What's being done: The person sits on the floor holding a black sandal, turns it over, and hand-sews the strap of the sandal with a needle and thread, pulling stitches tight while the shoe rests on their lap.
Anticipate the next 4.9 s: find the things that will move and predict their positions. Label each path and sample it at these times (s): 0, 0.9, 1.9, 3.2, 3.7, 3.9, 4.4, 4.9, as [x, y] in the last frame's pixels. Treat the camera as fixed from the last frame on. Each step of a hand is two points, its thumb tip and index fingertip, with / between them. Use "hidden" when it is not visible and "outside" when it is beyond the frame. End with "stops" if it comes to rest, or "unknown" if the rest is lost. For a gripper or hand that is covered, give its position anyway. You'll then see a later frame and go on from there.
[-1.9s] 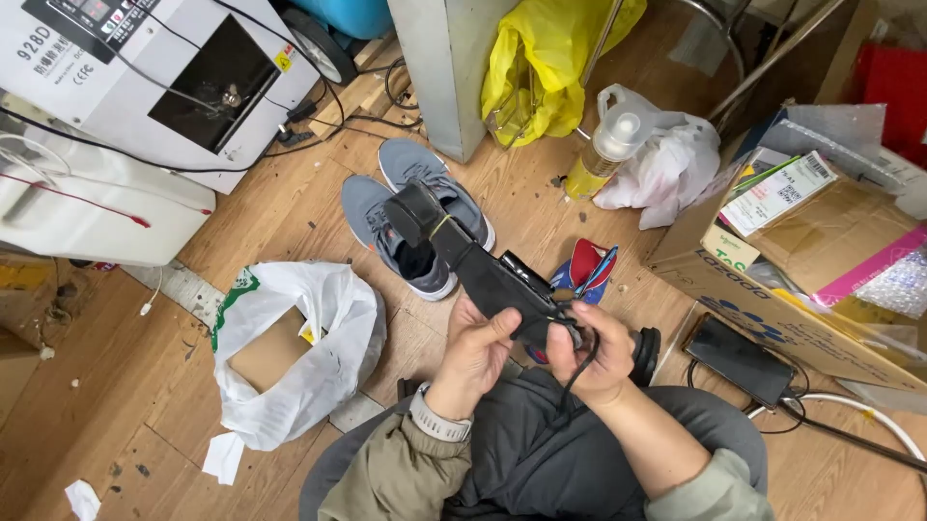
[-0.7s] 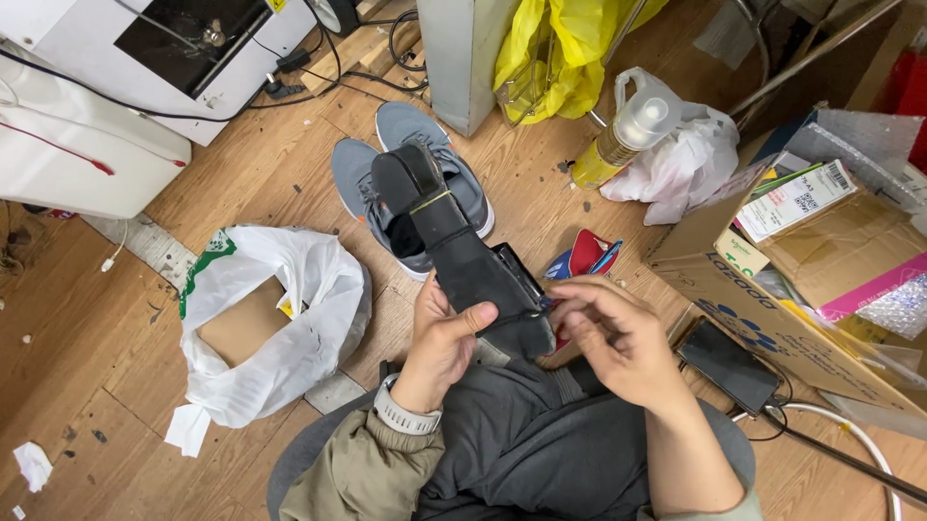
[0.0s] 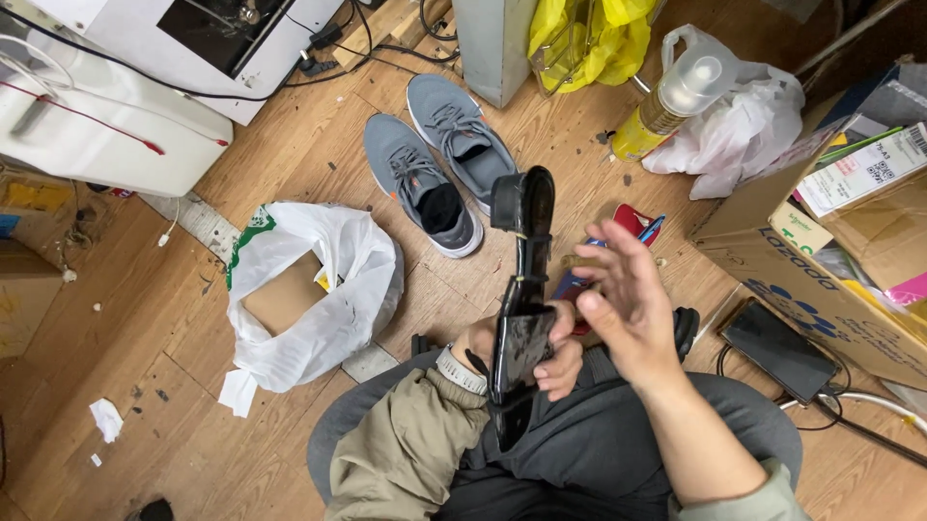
black sandal: [521, 307] [682, 277] [744, 292] [746, 286] stops
black cord: hidden [568, 386] [648, 402] [642, 395] [643, 394] [644, 397] [640, 381] [638, 377]
left hand: [482, 357]/[551, 331] [531, 393]/[511, 406] [634, 407]/[622, 419] [630, 391]/[625, 399] [627, 389]/[624, 405] [631, 388]/[621, 404] [628, 379]/[613, 407] [628, 380]/[620, 356]
right hand: [580, 295]/[601, 224] [694, 296]/[664, 266] [753, 276]/[712, 282] [747, 269]/[712, 276] [755, 262]/[720, 272] [751, 263]/[719, 270] [757, 260]/[728, 272] [757, 260]/[735, 269]

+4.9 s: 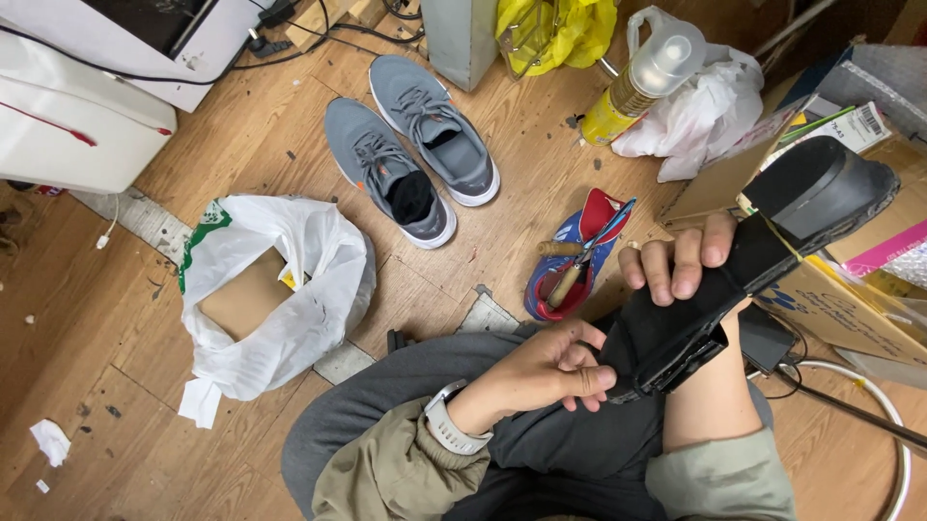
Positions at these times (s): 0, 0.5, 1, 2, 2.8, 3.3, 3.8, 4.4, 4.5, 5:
black sandal: [731, 275] [696, 256] [515, 169] [491, 160] [496, 180] [639, 338] [680, 414] [678, 414] [679, 418] [723, 436]
black cord: [623, 369] [611, 346] [515, 254] [507, 259] [518, 267] [656, 426] [689, 492] [687, 495] [693, 499] [744, 517]
left hand: [614, 373]/[603, 348] [591, 372]/[603, 333] [513, 279]/[497, 260] [513, 273]/[488, 258] [527, 289]/[492, 235] [658, 457]/[628, 390] [691, 513]/[628, 443] [665, 514]/[611, 451] [642, 515]/[600, 487] outside
right hand: [740, 251]/[720, 261] [702, 278]/[662, 201] [581, 249]/[558, 233] [544, 269]/[541, 265] [555, 272]/[555, 266] [700, 456]/[700, 435] [718, 516]/[719, 509] [715, 507]/[715, 505] [717, 512]/[720, 512] [739, 520]/[736, 517]

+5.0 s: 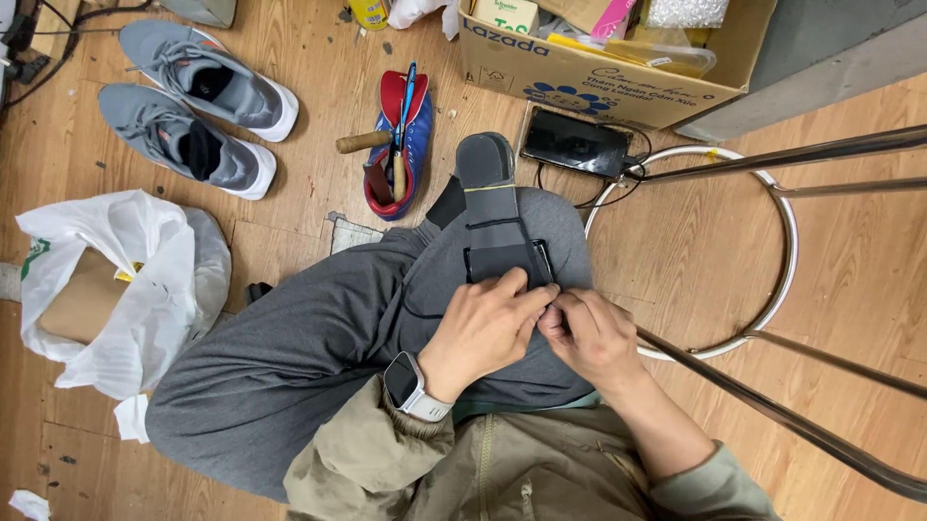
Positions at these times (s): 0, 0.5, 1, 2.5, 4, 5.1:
black sandal: [500, 232] [493, 229] [495, 229] [500, 233] [300, 196] [163, 158]
black cord: [552, 294] [547, 301] [551, 300] [546, 299] [380, 257] [254, 171]
left hand: [535, 310]/[551, 299] [535, 311]/[541, 296] [536, 316]/[539, 287] [527, 307]/[533, 302] [346, 241]/[313, 239] [201, 188]/[180, 193]
right hand: [559, 301]/[552, 299] [558, 301]/[557, 302] [561, 298]/[560, 302] [561, 303]/[558, 305] [395, 233]/[412, 246] [268, 153]/[264, 146]

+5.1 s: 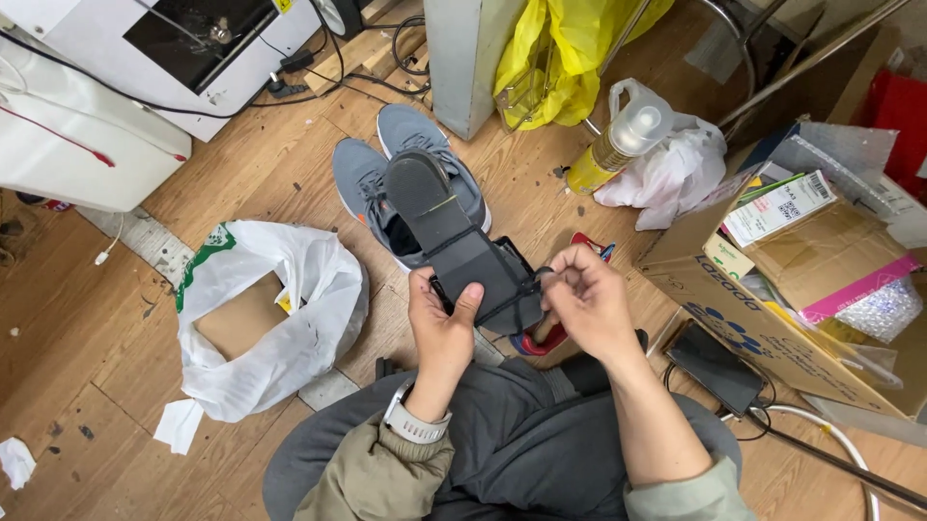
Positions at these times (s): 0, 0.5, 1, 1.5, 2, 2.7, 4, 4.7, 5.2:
black sandal: [461, 243] [474, 255] [463, 251] [460, 251] [480, 237] [503, 211] [444, 261] [592, 278] [592, 280]
black cord: [527, 289] [571, 274] [554, 352] [526, 309] [525, 302] [560, 296] [495, 317] [547, 340] [548, 336]
left hand: [478, 281]/[453, 274] [492, 287]/[467, 277] [480, 289]/[457, 270] [481, 295]/[461, 266] [540, 319]/[520, 294] [564, 329]/[554, 324] [470, 305]/[474, 260] [547, 354]/[498, 273] [505, 320]/[511, 283]
right hand: [548, 282]/[550, 278] [607, 241]/[589, 228] [588, 439]/[569, 442] [579, 350]/[563, 306] [532, 312]/[539, 311] [568, 293]/[562, 286] [550, 317]/[545, 269] [582, 294]/[541, 252] [594, 288]/[543, 249]

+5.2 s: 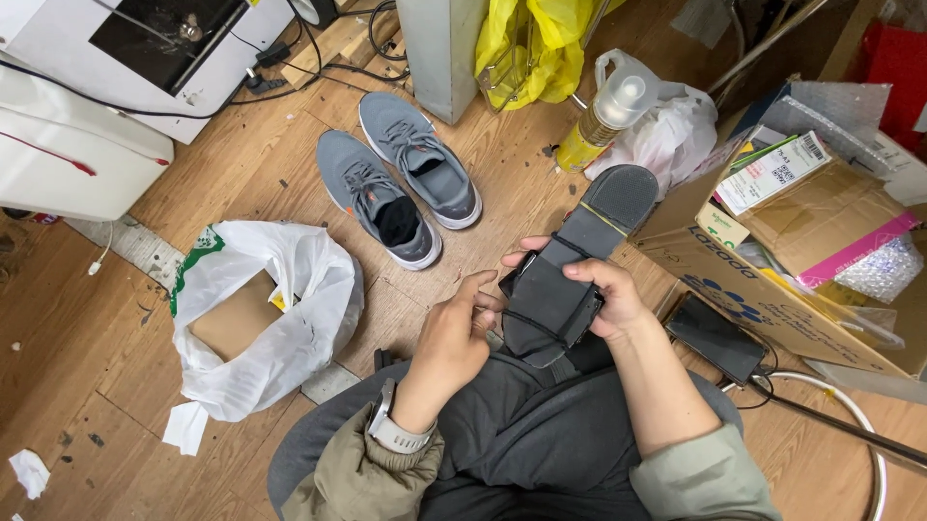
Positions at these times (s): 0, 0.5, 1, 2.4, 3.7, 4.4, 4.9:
black sandal: [575, 268] [577, 271] [566, 270] [558, 258] [499, 357] [486, 358] [469, 300]
black cord: [533, 327] [528, 324] [506, 327] [512, 324] [496, 430] [490, 436] [523, 333]
left hand: [489, 313]/[494, 275] [508, 314]/[507, 329] [523, 331]/[522, 315] [458, 280]/[452, 268] [504, 396]/[525, 359] [484, 378]/[539, 348] [477, 285]/[491, 243]
right hand: [576, 276]/[524, 239] [577, 278]/[526, 239] [554, 292]/[509, 248] [554, 261]/[559, 239] [505, 323]/[513, 265] [526, 287]/[519, 276] [537, 256]/[514, 269]

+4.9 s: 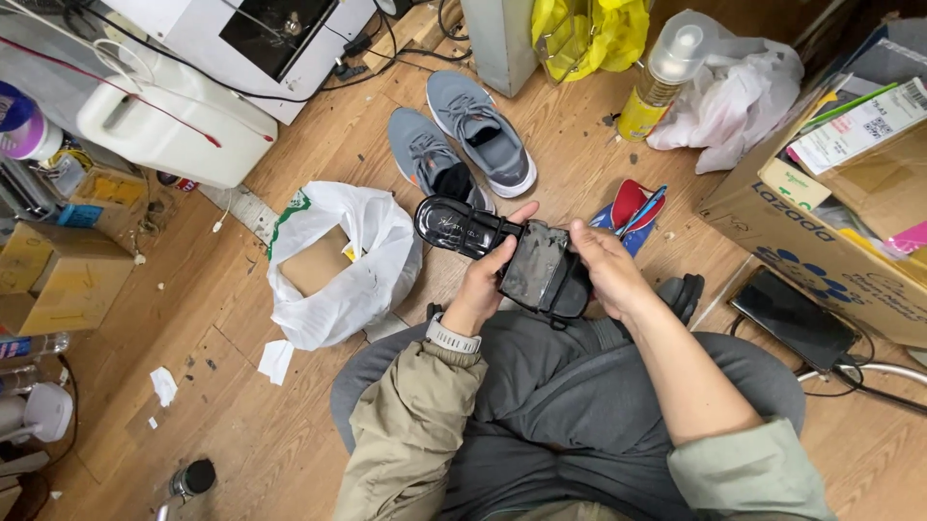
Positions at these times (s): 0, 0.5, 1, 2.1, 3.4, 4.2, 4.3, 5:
black sandal: [507, 256] [540, 217] [557, 216] [611, 228] [653, 244] [636, 250] [628, 256] [612, 261]
black cord: [558, 289] [566, 273] [562, 284] [538, 276] [631, 338] [611, 338] [606, 343] [590, 346]
left hand: [513, 240]/[531, 205] [543, 256]/[545, 216] [545, 264]/[548, 246] [525, 250]/[541, 243] [506, 247]/[522, 245] [508, 245]/[522, 242] [514, 252]/[521, 241] [504, 275]/[505, 242]
right hand: [575, 215]/[553, 230] [596, 212]/[579, 214] [593, 221]/[584, 215] [625, 240]/[602, 232] [632, 243]/[593, 237] [606, 241]/[578, 244] [599, 245]/[568, 250] [606, 251]/[553, 254]

